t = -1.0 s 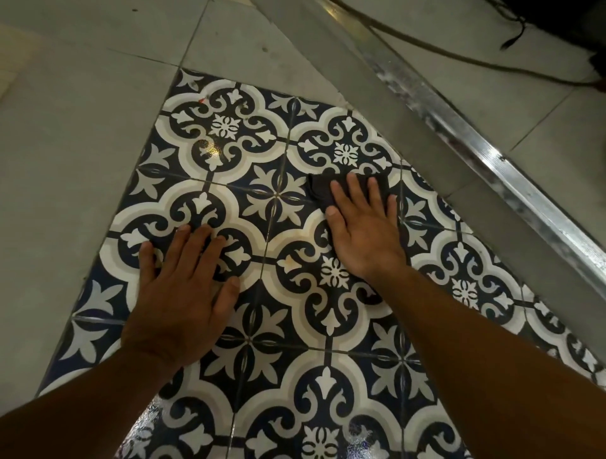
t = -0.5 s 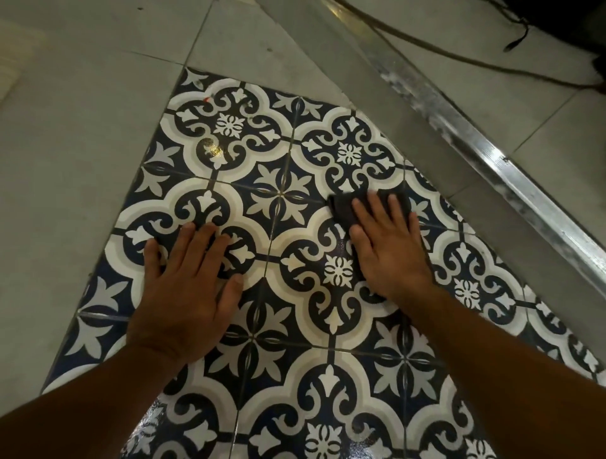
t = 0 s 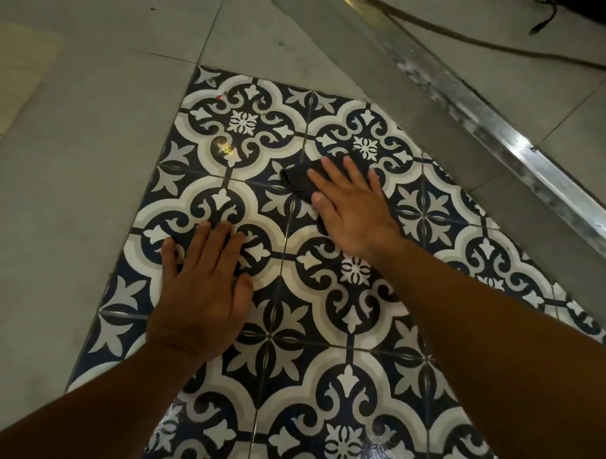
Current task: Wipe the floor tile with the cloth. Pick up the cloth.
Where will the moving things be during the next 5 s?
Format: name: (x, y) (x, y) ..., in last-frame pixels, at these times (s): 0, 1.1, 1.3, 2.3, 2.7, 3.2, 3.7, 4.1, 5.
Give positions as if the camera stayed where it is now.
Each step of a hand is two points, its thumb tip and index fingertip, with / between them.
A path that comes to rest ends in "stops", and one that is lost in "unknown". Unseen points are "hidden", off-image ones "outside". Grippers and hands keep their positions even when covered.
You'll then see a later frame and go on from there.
dark cloth: (329, 189) (285, 220) (297, 219) (187, 201) (219, 290) (227, 387) outside outside hidden
left hand: (247, 271)/(240, 230) (241, 271)/(230, 223) (242, 270)/(229, 222) (242, 202)/(211, 159) (270, 304)/(249, 247) (274, 384)/(253, 334) outside outside unknown
right hand: (315, 192)/(309, 167) (291, 190)/(278, 176) (393, 234)/(388, 212) (395, 288)/(407, 249) (394, 289)/(405, 252) (391, 304)/(397, 267) outside outside unknown

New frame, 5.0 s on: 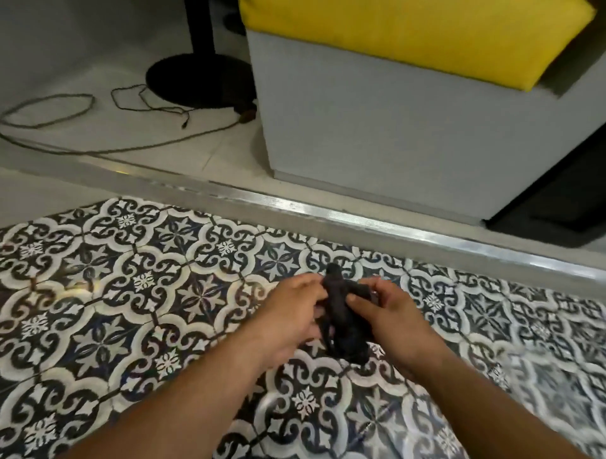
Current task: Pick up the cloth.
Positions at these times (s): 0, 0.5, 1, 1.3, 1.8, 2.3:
dark cloth: (346, 315) (555, 322) (604, 377) (586, 382) (557, 362) (568, 365)
left hand: (323, 287)/(336, 282) (524, 303)/(509, 307) (574, 365)/(556, 347) (553, 372)/(551, 346) (533, 360)/(518, 336) (466, 353)/(443, 334)
right hand: (349, 297)/(344, 290) (564, 297)/(543, 284) outside/(601, 351) (581, 358)/(581, 353) (560, 348)/(560, 329) (493, 356)/(482, 337)

